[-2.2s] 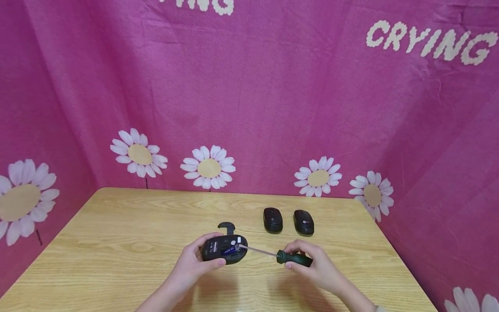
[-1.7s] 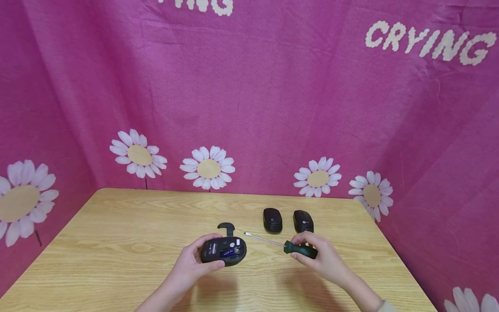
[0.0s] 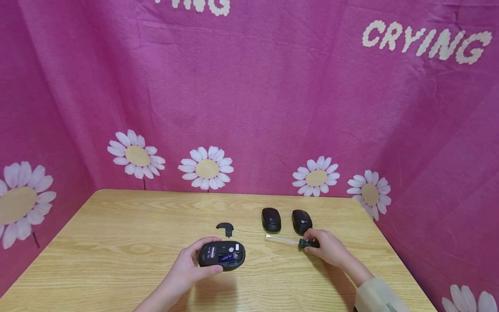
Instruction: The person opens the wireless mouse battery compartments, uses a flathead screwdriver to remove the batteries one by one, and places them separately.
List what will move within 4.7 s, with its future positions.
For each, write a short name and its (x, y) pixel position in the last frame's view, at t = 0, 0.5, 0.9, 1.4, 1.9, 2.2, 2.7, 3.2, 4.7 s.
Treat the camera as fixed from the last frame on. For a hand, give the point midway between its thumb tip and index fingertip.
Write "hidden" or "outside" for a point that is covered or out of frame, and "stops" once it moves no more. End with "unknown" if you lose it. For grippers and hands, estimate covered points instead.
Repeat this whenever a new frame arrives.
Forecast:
right hand: (305, 241) (303, 240) (302, 237) (300, 229) (294, 224) (285, 224) (263, 236) (246, 247) (247, 248)

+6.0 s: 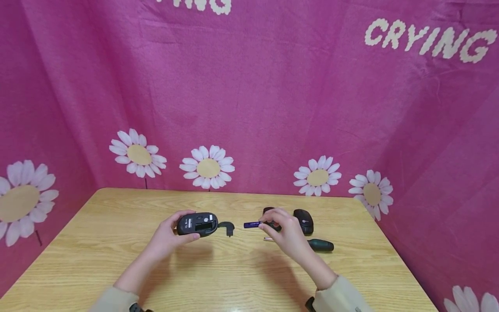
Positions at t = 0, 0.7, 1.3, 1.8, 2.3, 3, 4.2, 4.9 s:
left hand: (203, 219) (197, 218) (198, 219) (198, 220) (196, 220) (196, 219) (197, 210) (206, 204)

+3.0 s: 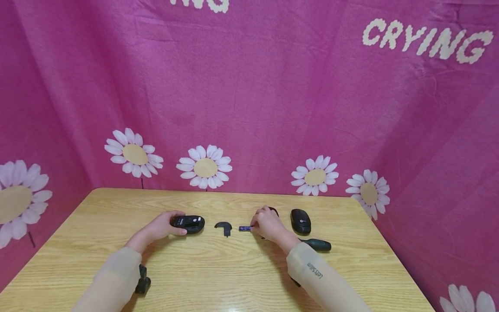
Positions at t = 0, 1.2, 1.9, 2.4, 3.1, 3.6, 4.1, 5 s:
left hand: (193, 219) (194, 210) (203, 204) (221, 194) (254, 198) (264, 203) (268, 211) (268, 211)
right hand: (254, 224) (254, 217) (261, 216) (279, 206) (285, 202) (283, 207) (279, 213) (279, 214)

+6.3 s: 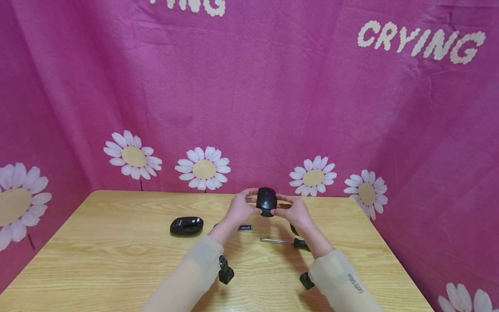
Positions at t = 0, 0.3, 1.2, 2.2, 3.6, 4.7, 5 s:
black wireless mouse: (267, 202) (266, 197) (257, 192) (238, 223) (238, 255) stops
left hand: (263, 198) (262, 193) (252, 191) (233, 219) (232, 251) (234, 248) (233, 247)
right hand: (276, 201) (275, 196) (269, 193) (255, 222) (252, 249) stops

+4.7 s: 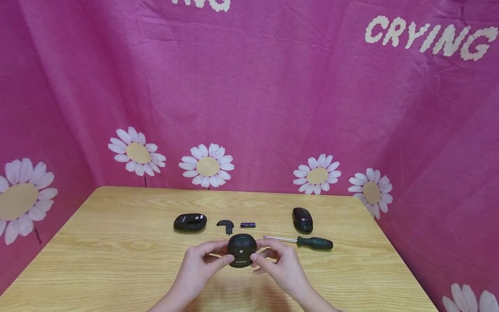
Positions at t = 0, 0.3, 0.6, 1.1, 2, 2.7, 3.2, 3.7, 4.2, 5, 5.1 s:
black wireless mouse: (242, 250) (241, 254) (241, 257) (240, 263) (239, 269) (239, 272) (240, 272) (240, 272) (236, 271) (200, 258) (196, 257)
black battery cover: (242, 242) (243, 241) (242, 242) (241, 246) (240, 251) (242, 253) (243, 250) (245, 245) (245, 236) (230, 227) (229, 228)
left hand: (238, 245) (237, 245) (237, 245) (238, 245) (237, 249) (238, 251) (238, 251) (239, 252) (235, 251) (201, 241) (198, 240)
right hand: (254, 246) (254, 248) (254, 249) (253, 255) (250, 251) (246, 252) (247, 248) (250, 244) (250, 232) (239, 224) (237, 224)

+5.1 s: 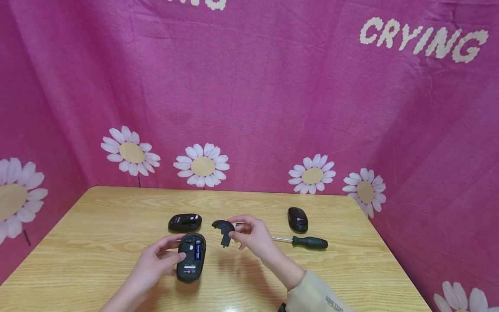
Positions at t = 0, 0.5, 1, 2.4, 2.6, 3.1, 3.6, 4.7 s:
black wireless mouse: (191, 258) (179, 258) (176, 259) (176, 261) (178, 261) (183, 260) (190, 259) (218, 267)
black battery cover: (225, 228) (222, 241) (222, 244) (221, 249) (221, 248) (221, 248) (221, 248) hidden
left hand: (193, 241) (181, 241) (179, 241) (179, 244) (179, 243) (185, 242) (192, 242) (221, 245)
right hand: (233, 224) (228, 237) (228, 240) (230, 244) (230, 243) (235, 235) (237, 228) (235, 235)

